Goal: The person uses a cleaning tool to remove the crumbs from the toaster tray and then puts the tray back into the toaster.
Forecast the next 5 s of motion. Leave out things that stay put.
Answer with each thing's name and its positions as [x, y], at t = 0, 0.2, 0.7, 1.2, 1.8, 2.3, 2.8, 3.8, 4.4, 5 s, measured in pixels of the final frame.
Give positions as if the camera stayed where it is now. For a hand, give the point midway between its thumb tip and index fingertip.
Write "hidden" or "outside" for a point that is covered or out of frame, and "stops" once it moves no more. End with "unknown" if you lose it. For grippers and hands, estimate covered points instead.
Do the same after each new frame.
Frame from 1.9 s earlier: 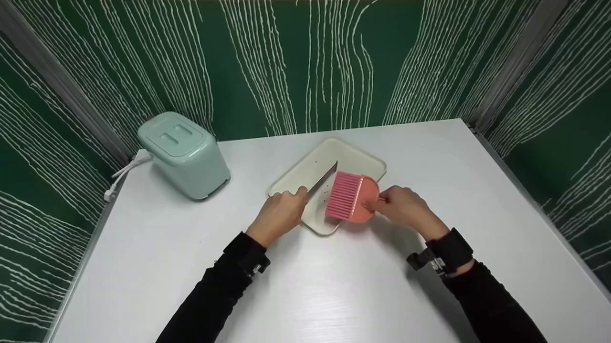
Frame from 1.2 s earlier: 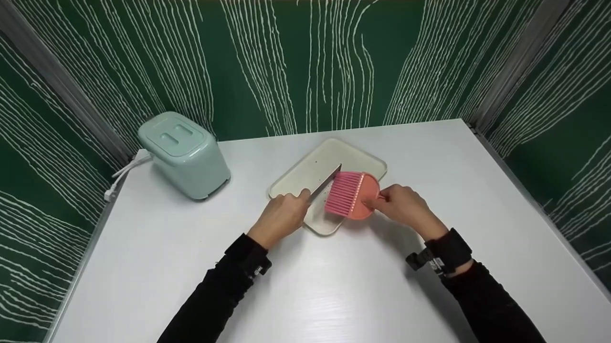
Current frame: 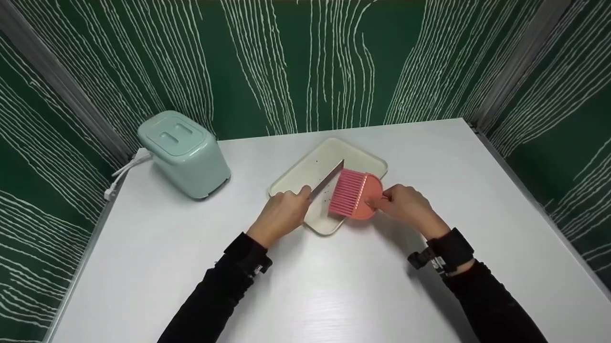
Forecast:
pink hand brush: [359, 195] [357, 196] [351, 197] [359, 195] [366, 189] [377, 182] [398, 171] [429, 176] stops
metal toaster crumb tray: [327, 180] [323, 179] [322, 181] [327, 182] [324, 182] [322, 181] [318, 182] [307, 180] [306, 178] [301, 173]
right hand: [389, 205] [388, 205] [384, 206] [391, 203] [394, 199] [400, 191] [421, 183] [451, 187] [453, 187] [446, 174]

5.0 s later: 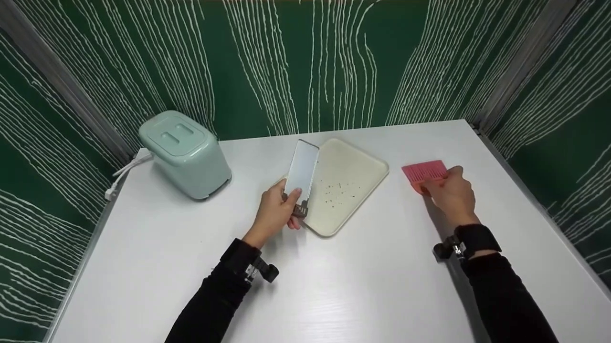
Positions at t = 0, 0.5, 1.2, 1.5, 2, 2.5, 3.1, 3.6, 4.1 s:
metal toaster crumb tray: [302, 173] [300, 171] [305, 171] [309, 171] [304, 169] [300, 170] [299, 175] [292, 182] [278, 192]
left hand: [314, 189] [316, 184] [314, 177] [315, 178] [316, 183] [313, 185] [274, 165] [232, 151] [216, 149]
right hand: [448, 176] [418, 161] [358, 171] [334, 181] [320, 188] [318, 187] [316, 187] [310, 193] [297, 202]

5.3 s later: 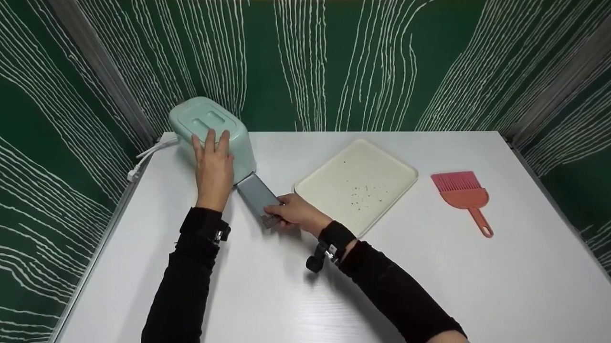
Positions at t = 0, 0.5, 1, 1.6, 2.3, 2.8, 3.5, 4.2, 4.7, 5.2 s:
metal toaster crumb tray: [259, 198] [255, 196] [256, 194] [251, 192] [252, 191] [250, 188] [248, 185] [246, 181] stops
right hand: [278, 210] [273, 206] [274, 202] [268, 197] [273, 194] [272, 192] [269, 191] [262, 187] stops

